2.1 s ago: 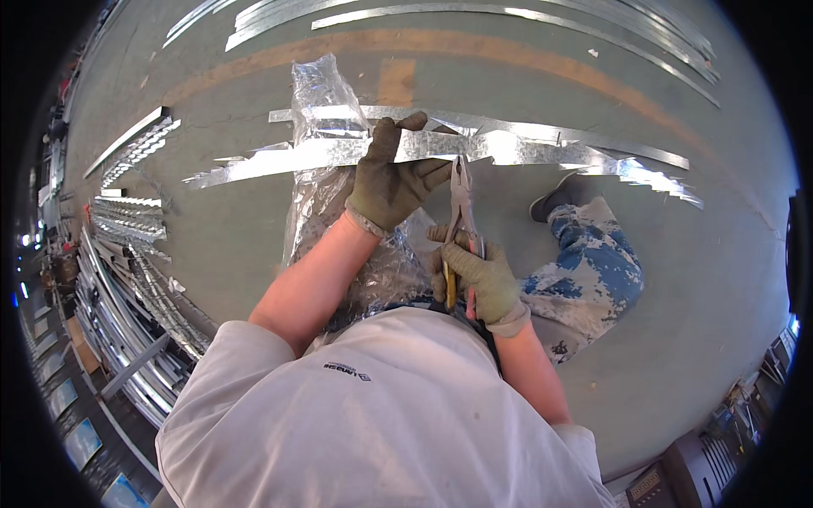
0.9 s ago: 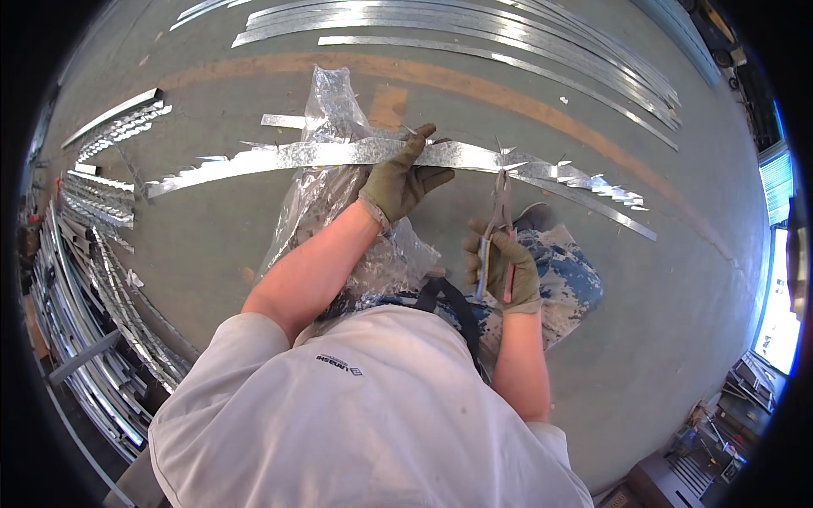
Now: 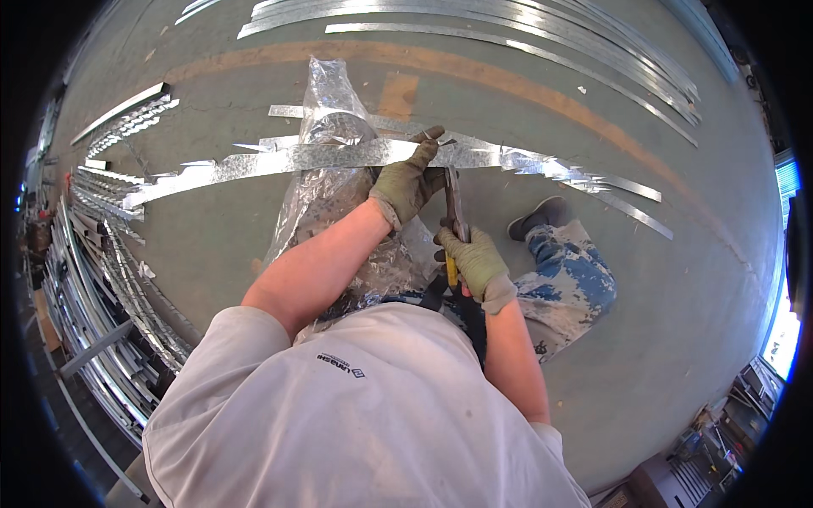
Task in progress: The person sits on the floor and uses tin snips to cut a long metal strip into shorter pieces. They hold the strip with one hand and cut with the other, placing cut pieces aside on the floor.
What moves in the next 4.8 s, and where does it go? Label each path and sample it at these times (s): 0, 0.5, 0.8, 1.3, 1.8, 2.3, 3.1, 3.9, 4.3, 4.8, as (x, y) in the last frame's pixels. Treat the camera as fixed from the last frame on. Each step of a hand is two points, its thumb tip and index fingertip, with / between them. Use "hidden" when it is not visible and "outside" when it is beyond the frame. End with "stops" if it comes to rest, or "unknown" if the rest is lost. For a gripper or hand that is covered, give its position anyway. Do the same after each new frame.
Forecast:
pliers with red and yellow handles: (457, 225) (456, 225) (457, 224) (455, 220) (463, 221) (443, 222) (443, 222) (445, 223) (451, 221) (489, 219)
long spiked metal strip: (391, 152) (393, 155) (408, 154) (408, 156) (392, 150) (382, 149) (386, 150) (406, 155) (403, 152) (373, 154)
left hand: (429, 140)/(440, 132) (426, 142)/(439, 134) (424, 144)/(438, 131) (418, 147)/(431, 133) (400, 132)/(421, 134) (405, 132)/(429, 132) (398, 129)/(428, 134) (391, 133)/(422, 138) (402, 132)/(429, 132) (402, 140)/(423, 130)
right hand: (439, 232)/(440, 238) (439, 229)/(438, 238) (440, 231)/(436, 234) (457, 231)/(426, 236) (463, 228)/(437, 227) (426, 234)/(424, 237) (425, 222)/(425, 240) (446, 232)/(416, 236) (455, 228)/(422, 227) (495, 227)/(464, 222)

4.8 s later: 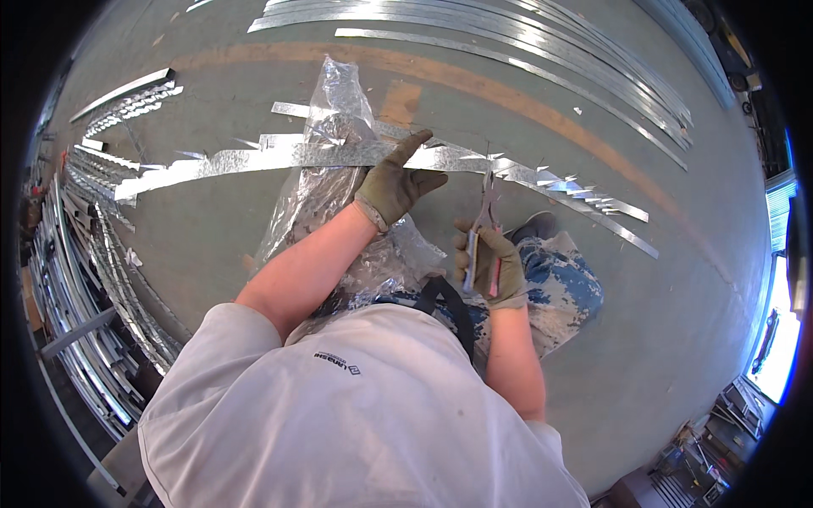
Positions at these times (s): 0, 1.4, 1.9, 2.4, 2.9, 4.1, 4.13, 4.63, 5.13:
pliers with red and yellow handles: (485, 222) (436, 222) (434, 224) (437, 219) (448, 223) (433, 223) (433, 223) (426, 227) (439, 217)
long spiked metal strip: (379, 154) (378, 151) (394, 155) (399, 156) (382, 156) (370, 154) (370, 154) (387, 155) (414, 158)
left hand: (408, 143)/(427, 135) (414, 145)/(427, 136) (410, 145)/(422, 137) (408, 148)/(422, 137) (401, 137)/(423, 140) (401, 135)/(427, 141) (400, 134)/(426, 141) (386, 134)/(420, 143) (390, 133)/(422, 142)
right hand: (490, 229)/(461, 224) (415, 227)/(418, 237) (415, 231)/(414, 237) (439, 235)/(407, 230) (443, 233)/(422, 230) (413, 229)/(413, 243) (412, 229)/(413, 243) (409, 237)/(404, 242) (444, 233)/(410, 236)

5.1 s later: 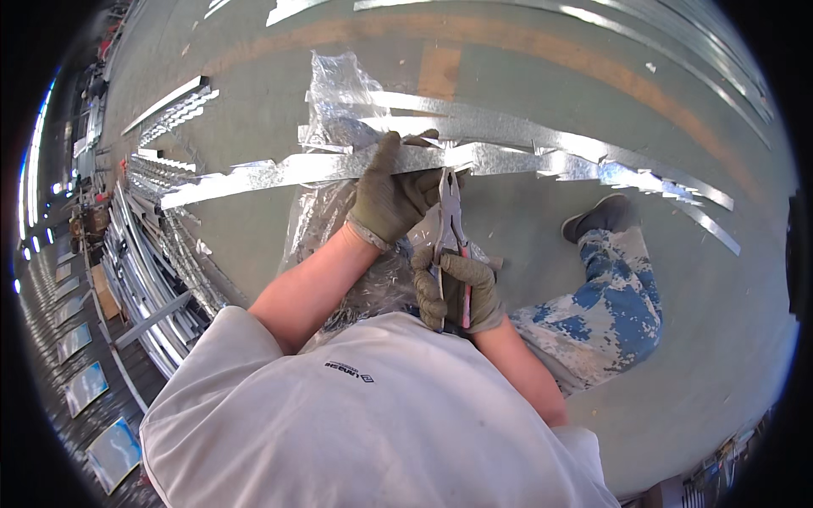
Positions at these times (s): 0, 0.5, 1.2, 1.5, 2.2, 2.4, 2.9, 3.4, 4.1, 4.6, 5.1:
pliers with red and yellow handles: (451, 236) (484, 239) (473, 240) (463, 236) (462, 233) (461, 232) (465, 233) (466, 237) (448, 238) (459, 238) (495, 244)
long spiked metal strip: (424, 157) (399, 154) (391, 149) (385, 149) (382, 152) (378, 153) (382, 153) (380, 160) (400, 161) (395, 155) (395, 156)
left hand: (389, 132)/(432, 135) (401, 135)/(427, 119) (426, 128)/(457, 120) (435, 135)/(460, 124) (430, 141)/(452, 124) (421, 145)/(447, 128) (427, 145)/(448, 130) (420, 150)/(441, 133) (409, 153)/(432, 132) (396, 145)/(419, 120) (428, 135)/(460, 131)
right hand: (454, 257)/(417, 260) (491, 253)/(452, 246) (453, 257)/(451, 251) (441, 250)/(447, 251) (436, 241)/(444, 248) (434, 243)/(443, 248) (442, 240)/(451, 247) (444, 251)/(448, 251) (439, 261)/(416, 255) (458, 258)/(428, 244) (482, 259)/(465, 247)

